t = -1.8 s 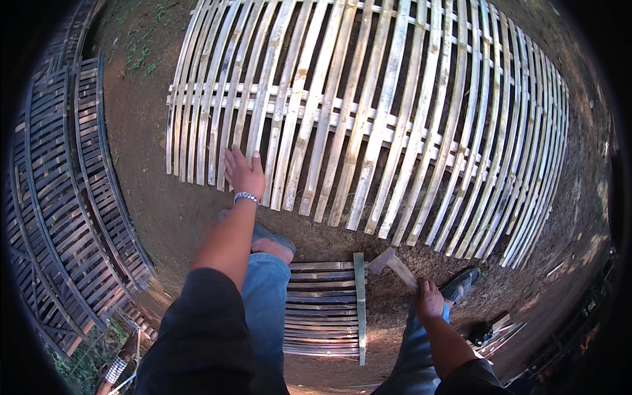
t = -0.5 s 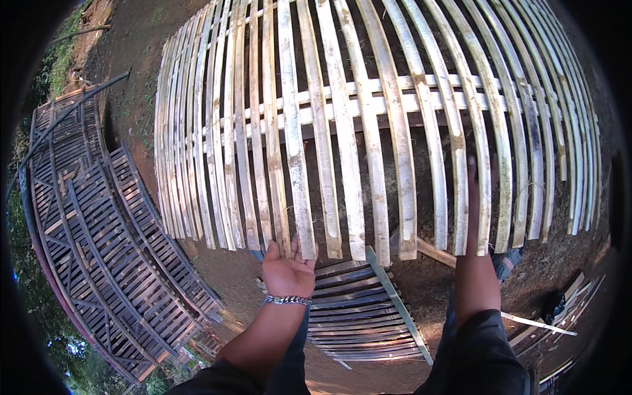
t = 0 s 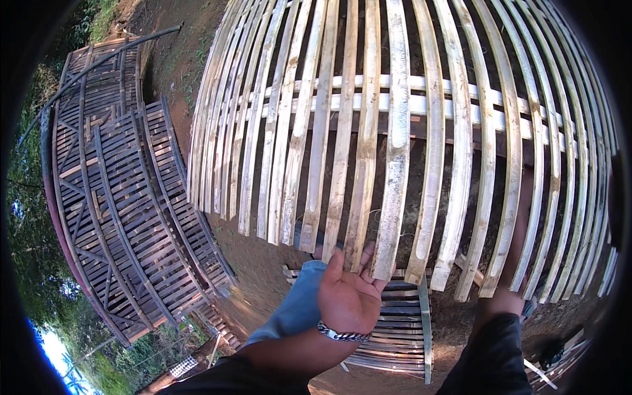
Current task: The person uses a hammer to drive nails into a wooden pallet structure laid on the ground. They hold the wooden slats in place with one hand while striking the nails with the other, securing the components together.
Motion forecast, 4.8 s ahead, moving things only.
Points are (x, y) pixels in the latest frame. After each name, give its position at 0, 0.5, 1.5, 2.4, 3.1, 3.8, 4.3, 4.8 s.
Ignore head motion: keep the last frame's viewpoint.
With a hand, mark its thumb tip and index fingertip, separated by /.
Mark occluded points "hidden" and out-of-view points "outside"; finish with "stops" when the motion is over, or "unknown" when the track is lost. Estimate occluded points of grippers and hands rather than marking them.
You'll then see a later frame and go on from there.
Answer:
hatchet with wooden handle: (470, 270) (470, 270) (470, 270) (480, 293) (457, 330) (410, 346) (263, 175) (282, 66)
large pale bamboo slat panel: (405, 109) (378, 108) (416, 78) (397, 61) stops
brown wooden plank: (415, 128) (393, 123) (207, 118) stops
left hand: (336, 249)/(353, 236) (347, 250)/(373, 237) (384, 214)/(391, 222) (332, 254)/(326, 250) (294, 195)/(301, 198) (310, 201)/(313, 207) (256, 201)/(258, 202) (258, 119)/(243, 128)
right hand: (520, 239)/(538, 226) (495, 230)/(514, 211) (394, 360)/(416, 331) (482, 306)/(502, 293) (466, 350)/(485, 334) (426, 372)/(452, 354) (277, 259)/(313, 233) (286, 95)/(299, 76)

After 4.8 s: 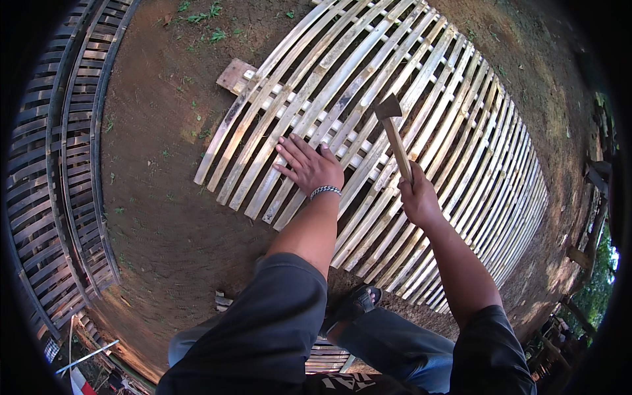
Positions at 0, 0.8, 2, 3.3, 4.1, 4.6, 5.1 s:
hatchet with wooden handle: (395, 138) (386, 145) (396, 130) (379, 129) (367, 109) (383, 167) (382, 141)
right hand: (403, 178)/(407, 166) (399, 183)/(406, 171) (406, 171)/(415, 159) (395, 176)/(403, 157) (400, 164)/(402, 139) (405, 195)/(407, 180) (399, 179)/(406, 162)

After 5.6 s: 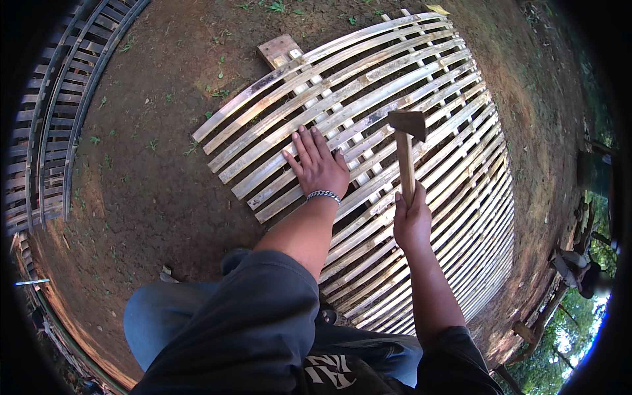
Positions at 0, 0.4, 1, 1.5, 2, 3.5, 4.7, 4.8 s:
hatchet with wooden handle: (405, 153) (384, 158) (385, 161) (398, 163) (399, 145) (382, 162) (374, 171) (379, 157)
right hand: (399, 196)/(411, 182) (389, 199)/(399, 189) (384, 198)/(393, 194) (387, 202)/(399, 189) (392, 193)/(406, 173) (396, 206)/(403, 188) (383, 212)/(393, 200) (385, 202)/(396, 189)

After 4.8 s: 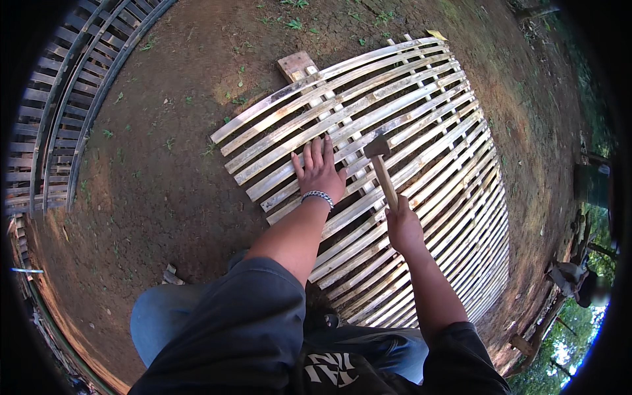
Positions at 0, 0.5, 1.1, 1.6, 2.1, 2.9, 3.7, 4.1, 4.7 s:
hatchet with wooden handle: (381, 171) (384, 158) (414, 139) (384, 164) (371, 161) (364, 141) (411, 155) (366, 178) (364, 176)
left hand: (343, 169)/(324, 137) (334, 160)/(323, 137) (331, 162)/(321, 138) (336, 159)/(326, 135) (334, 161)/(325, 137) (333, 159)/(324, 137) (334, 159)/(324, 136) (335, 164)/(326, 140) (318, 111)/(300, 95)
right hand: (387, 211)/(397, 200) (388, 197)/(395, 189) (400, 181)/(412, 172) (384, 203)/(393, 194) (383, 203)/(391, 192) (404, 175)/(401, 163) (391, 191)/(406, 175) (374, 216)/(382, 205) (370, 215)/(379, 209)

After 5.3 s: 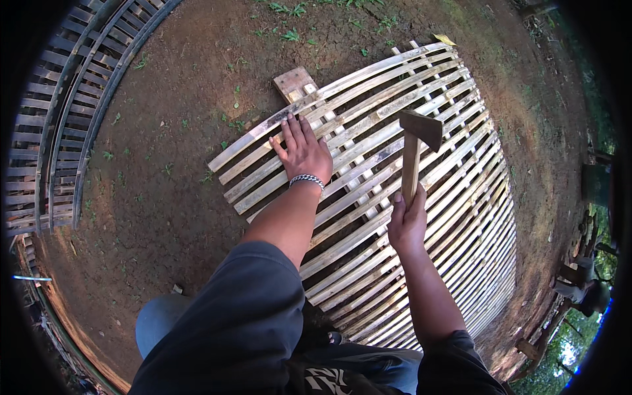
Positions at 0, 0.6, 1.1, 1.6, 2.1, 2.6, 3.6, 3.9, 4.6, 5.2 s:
hatchet with wooden handle: (412, 156) (414, 133) (388, 131) (421, 121) (371, 165) (383, 150) (400, 128) (400, 155) (408, 129) (376, 149)
right hand: (398, 195)/(411, 180) (397, 182)/(410, 163) (395, 182)/(406, 163) (411, 173)/(422, 158) (383, 208)/(392, 196) (388, 197)/(397, 178) (395, 184)/(407, 166) (383, 202)/(400, 182) (390, 174)/(405, 161) (377, 194)/(388, 185)

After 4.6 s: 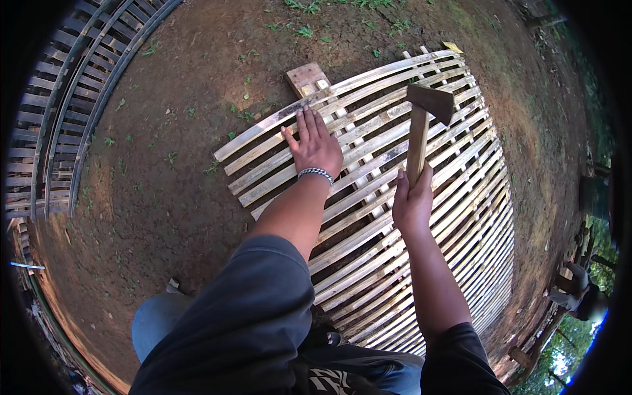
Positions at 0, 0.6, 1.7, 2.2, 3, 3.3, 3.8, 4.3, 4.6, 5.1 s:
hatchet with wooden handle: (419, 130) (385, 150) (388, 135) (378, 158) (369, 159) (379, 157) (379, 147) (367, 134) (363, 139) (381, 144)
right hand: (399, 174)/(414, 162) (384, 194)/(395, 186) (387, 183)/(399, 171) (383, 198)/(391, 190) (376, 201)/(386, 192) (389, 193)/(394, 177) (405, 182)/(407, 172) (392, 176)/(395, 161) (395, 180)/(397, 167) (394, 185)/(399, 172)

